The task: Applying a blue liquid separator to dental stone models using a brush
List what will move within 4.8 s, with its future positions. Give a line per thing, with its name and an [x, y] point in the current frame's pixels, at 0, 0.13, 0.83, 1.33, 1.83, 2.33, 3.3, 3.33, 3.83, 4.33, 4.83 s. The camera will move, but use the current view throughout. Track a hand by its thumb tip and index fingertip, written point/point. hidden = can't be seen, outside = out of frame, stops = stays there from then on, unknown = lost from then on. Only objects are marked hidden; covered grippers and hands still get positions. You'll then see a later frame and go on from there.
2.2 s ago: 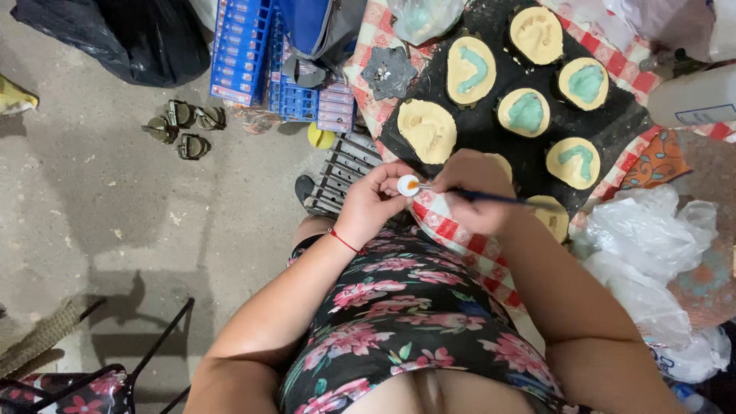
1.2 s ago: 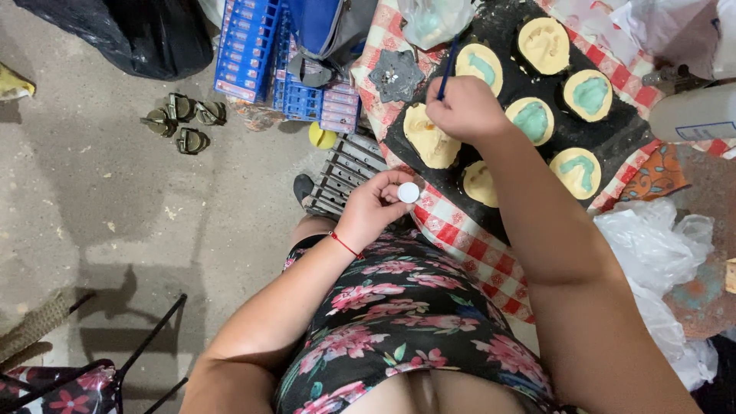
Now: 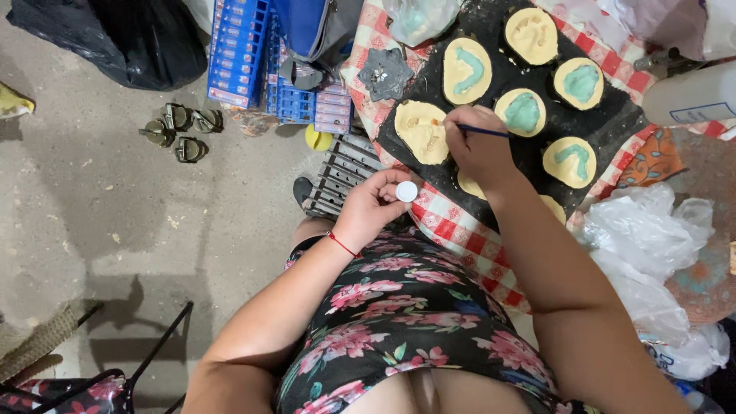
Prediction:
blue-handled paintbrush: [471, 129] [463, 139] [470, 134] [466, 120] [489, 110] [452, 97] [467, 104] [468, 99] [455, 116] [452, 99] [509, 92]
right hand: [444, 126]/[447, 128] [439, 133]/[441, 137] [442, 138]/[441, 147] [446, 139]/[446, 145] [472, 113]/[470, 117] [439, 113]/[447, 113] [455, 118]/[457, 117] [453, 124]/[455, 122] [434, 121]/[431, 118] [427, 116]/[423, 113] [472, 98]/[467, 102]

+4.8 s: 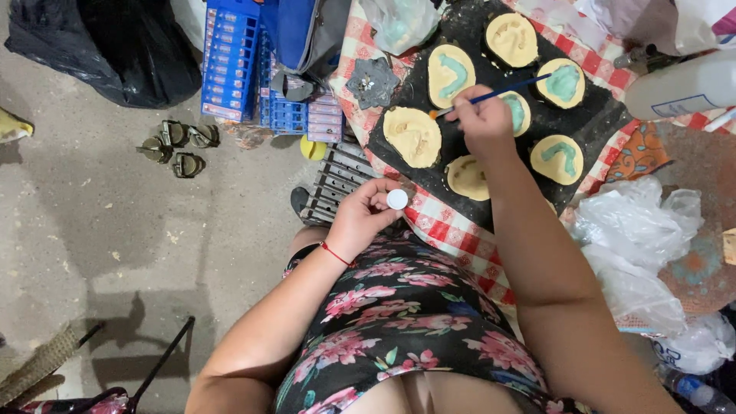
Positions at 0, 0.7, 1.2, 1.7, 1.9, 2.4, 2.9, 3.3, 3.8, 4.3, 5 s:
small white bottle cap: [397, 199] [399, 199] [399, 200] [394, 199] [396, 200] [402, 183] [415, 176] [411, 168] [409, 178] stops
blue-handled paintbrush: [492, 94] [456, 179] [450, 152] [461, 174] [510, 153] [485, 210] [486, 186] [521, 65] [470, 45] [499, 58] [509, 96]
left hand: [403, 215]/[400, 189] [405, 213]/[401, 188] [404, 216]/[402, 190] [400, 213]/[397, 186] [402, 214]/[398, 187] [407, 197]/[404, 167] [417, 190]/[416, 165] [415, 182]/[412, 157] [408, 193]/[412, 169] stops
right hand: [457, 102]/[452, 105] [438, 169]/[436, 167] [422, 148]/[414, 139] [440, 174]/[437, 171] [475, 145]/[470, 142] [441, 198]/[426, 194] [444, 171]/[430, 175] [487, 69]/[482, 81] [454, 54]/[472, 74] [465, 75]/[465, 82] [486, 86]/[478, 89]

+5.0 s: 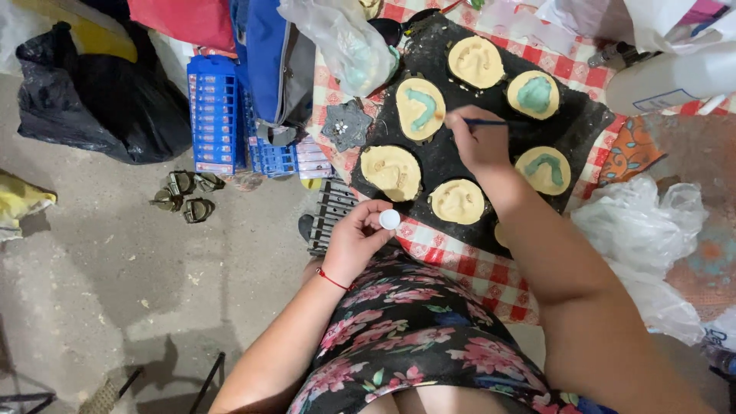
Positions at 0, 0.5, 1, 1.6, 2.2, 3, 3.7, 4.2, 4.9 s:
small white bottle cap: [389, 219] [391, 215] [393, 200] [388, 202] [386, 209] stops
blue-handled paintbrush: [477, 122] [463, 148] [449, 225] [445, 159] [418, 94] [426, 79] [426, 75] [420, 51] [434, 74]
left hand: [393, 232]/[389, 208] [397, 229]/[392, 205] [399, 214]/[393, 188] [393, 216]/[389, 192] [392, 224]/[389, 200] stops
right hand: [453, 117]/[446, 119] [438, 140]/[435, 141] [406, 210]/[399, 209] [422, 167]/[421, 172] [400, 104]/[407, 122] [413, 88]/[439, 99] [411, 78]/[427, 103] [405, 56]/[410, 70] [421, 77]/[447, 95]

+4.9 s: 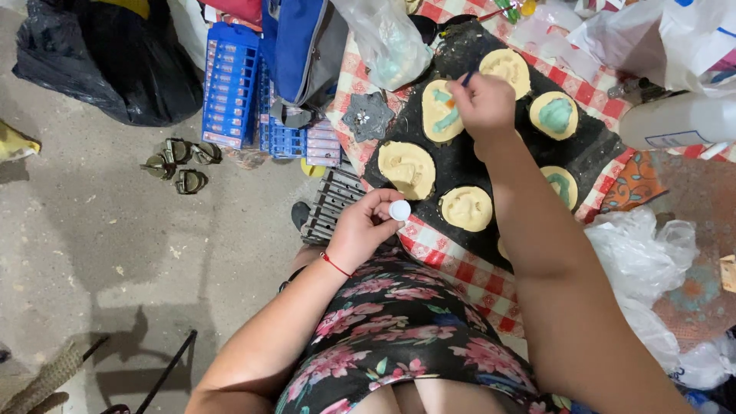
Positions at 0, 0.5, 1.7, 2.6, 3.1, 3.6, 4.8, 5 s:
small white bottle cap: [399, 210] [402, 210] [405, 191] [408, 201] [408, 202] [405, 204] stops
blue-handled paintbrush: [465, 80] [496, 82] [481, 191] [486, 61] [495, 111] [496, 100] [484, 91] [470, 85]
left hand: [400, 224]/[402, 201] [402, 225]/[405, 201] [410, 208]/[407, 179] [411, 214]/[410, 194] [412, 217]/[409, 191] [408, 219]/[406, 193] stops
right hand: [451, 81]/[473, 103] [464, 85]/[460, 91] [439, 185]/[434, 188] [463, 68]/[455, 75] [477, 106]/[472, 106] [470, 104]/[465, 108] [458, 94]/[462, 103] [445, 96]/[450, 103]

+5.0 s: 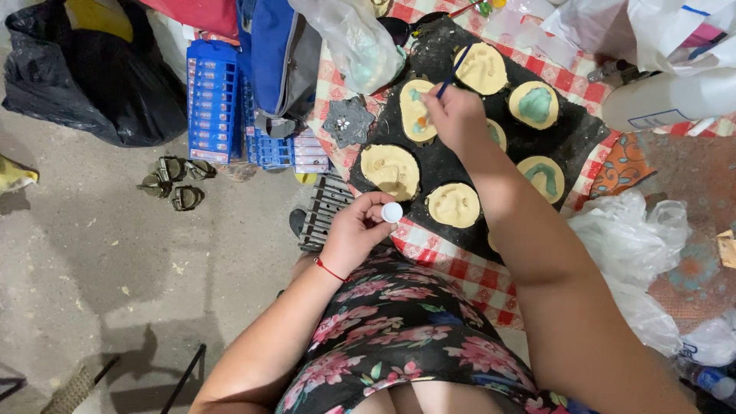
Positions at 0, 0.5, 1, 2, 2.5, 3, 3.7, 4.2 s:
small white bottle cap: [391, 213] [389, 212] [390, 213] [388, 213] [394, 207] [419, 171] [456, 153] [455, 133]
blue-handled paintbrush: [446, 83] [435, 98] [431, 81] [479, 54] [458, 174] [544, 155] [542, 170] [531, 99]
left hand: [395, 226]/[391, 201] [393, 227]/[390, 203] [391, 228]/[393, 205] [391, 227]/[391, 205] [397, 222]/[394, 196] [421, 186]/[417, 157] [456, 168]/[457, 142] [457, 149]/[457, 123]
right hand: [422, 96]/[428, 102] [425, 100]/[433, 103] [412, 96]/[412, 104] [457, 69]/[456, 95] [438, 154]/[436, 147] [498, 142]/[489, 138] [504, 146]/[486, 153] [516, 91]/[503, 96]

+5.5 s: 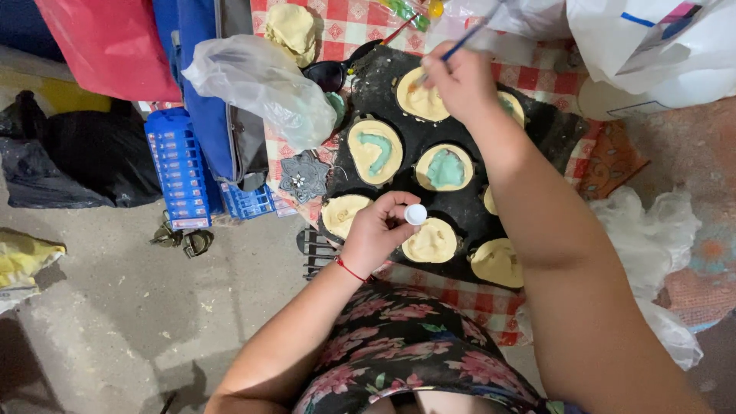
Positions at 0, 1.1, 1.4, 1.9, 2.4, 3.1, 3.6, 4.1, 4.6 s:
small white bottle cap: [415, 214] [416, 218] [413, 218] [414, 206] [411, 182] [410, 185] [409, 211] [407, 215] [408, 219]
blue-handled paintbrush: [458, 46] [493, 32] [499, 38] [487, 109] [477, 202] [469, 172] [455, 64] [445, 49] [436, 56]
left hand: [418, 229]/[418, 205] [418, 234]/[418, 210] [416, 233]/[415, 210] [418, 222]/[416, 196] [419, 198]/[412, 168] [417, 197]/[407, 175] [413, 227]/[408, 204] [413, 229]/[408, 206] [413, 232]/[408, 210]
right hand: [426, 61]/[423, 67] [462, 39]/[459, 67] [468, 43]/[462, 68] [460, 97]/[461, 104] [425, 194]/[418, 194] [447, 165]/[434, 180] [430, 73]/[433, 75] [426, 60]/[433, 73] [421, 72]/[428, 85]

